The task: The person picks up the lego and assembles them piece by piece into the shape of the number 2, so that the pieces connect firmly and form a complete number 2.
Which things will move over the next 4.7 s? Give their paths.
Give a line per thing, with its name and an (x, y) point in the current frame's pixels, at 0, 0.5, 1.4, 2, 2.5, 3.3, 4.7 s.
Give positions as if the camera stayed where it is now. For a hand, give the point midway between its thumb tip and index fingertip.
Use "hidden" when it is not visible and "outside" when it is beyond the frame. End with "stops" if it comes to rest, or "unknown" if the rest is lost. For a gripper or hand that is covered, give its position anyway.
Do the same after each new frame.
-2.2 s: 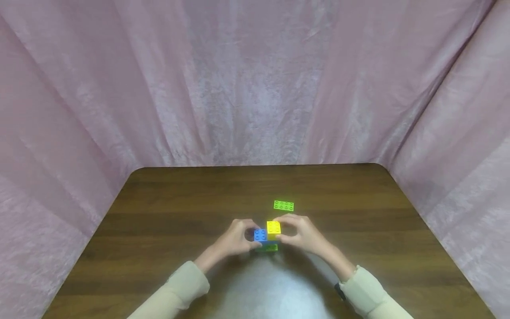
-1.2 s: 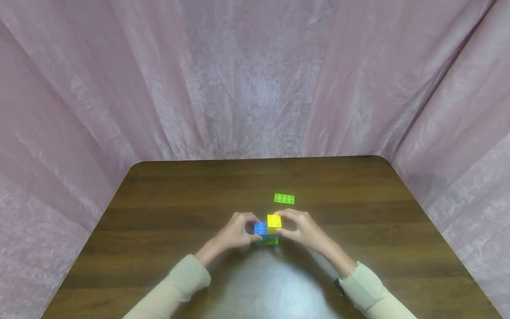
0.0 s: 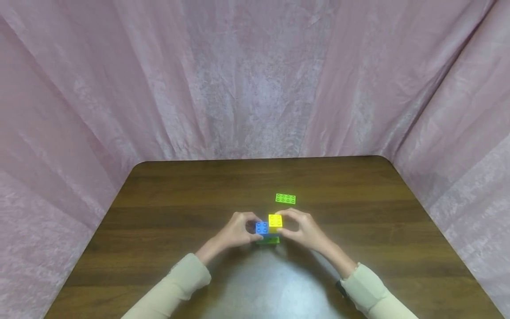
right hand: (274, 222) (274, 222) (286, 198) (290, 189) (286, 197) (288, 201) (282, 199)

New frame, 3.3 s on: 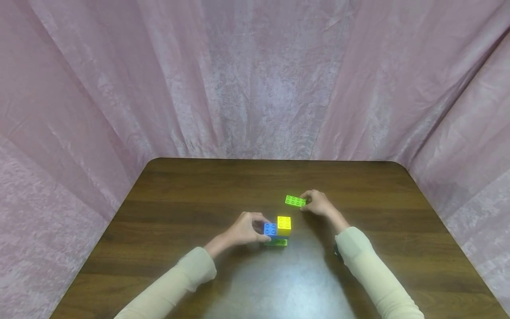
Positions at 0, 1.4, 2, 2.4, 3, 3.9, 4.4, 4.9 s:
lime green lego plate: (296, 201) (289, 200) (279, 204) (278, 213) (277, 219) stops
right hand: (298, 203) (293, 201) (283, 205) (283, 214) (282, 220) stops

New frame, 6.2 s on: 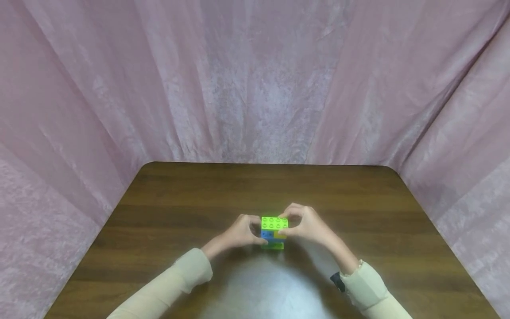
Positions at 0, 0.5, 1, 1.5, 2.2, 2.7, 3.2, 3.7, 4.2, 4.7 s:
yellow lego block: (280, 236) (280, 236) (280, 236) (280, 236) (280, 236) (280, 236) (277, 222) (277, 212) (280, 204) (281, 202)
lime green lego plate: (274, 223) (274, 221) (274, 221) (274, 221) (274, 222) (274, 222) (272, 210) (273, 198) (276, 189) (277, 188)
blue and green lego assembly: (270, 240) (270, 240) (270, 240) (270, 240) (270, 240) (270, 240) (268, 230) (267, 223) stops
left hand: (266, 236) (265, 234) (266, 235) (265, 235) (264, 235) (264, 235) (263, 225) (262, 215) (260, 217) (259, 218)
right hand: (275, 225) (275, 224) (277, 225) (277, 224) (276, 224) (276, 223) (274, 210) (275, 198) (278, 189) (279, 188)

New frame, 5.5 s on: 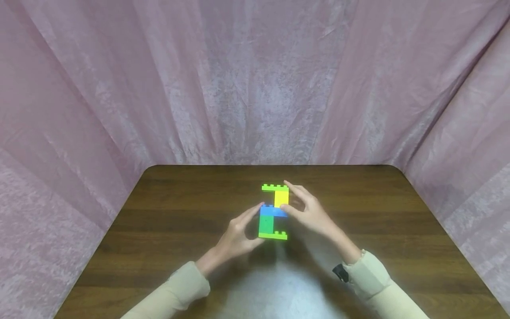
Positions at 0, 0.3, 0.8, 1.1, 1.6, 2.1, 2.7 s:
yellow lego block: (281, 198) (280, 198) (281, 198) (281, 199) (281, 198) (281, 200) (278, 211)
lime green lego plate: (275, 188) (274, 187) (275, 188) (275, 189) (274, 187) (274, 192) (272, 204)
left hand: (263, 220) (262, 219) (263, 219) (263, 220) (263, 218) (266, 219) (265, 231)
right hand: (280, 193) (278, 200) (280, 198) (280, 199) (279, 198) (278, 200) (276, 212)

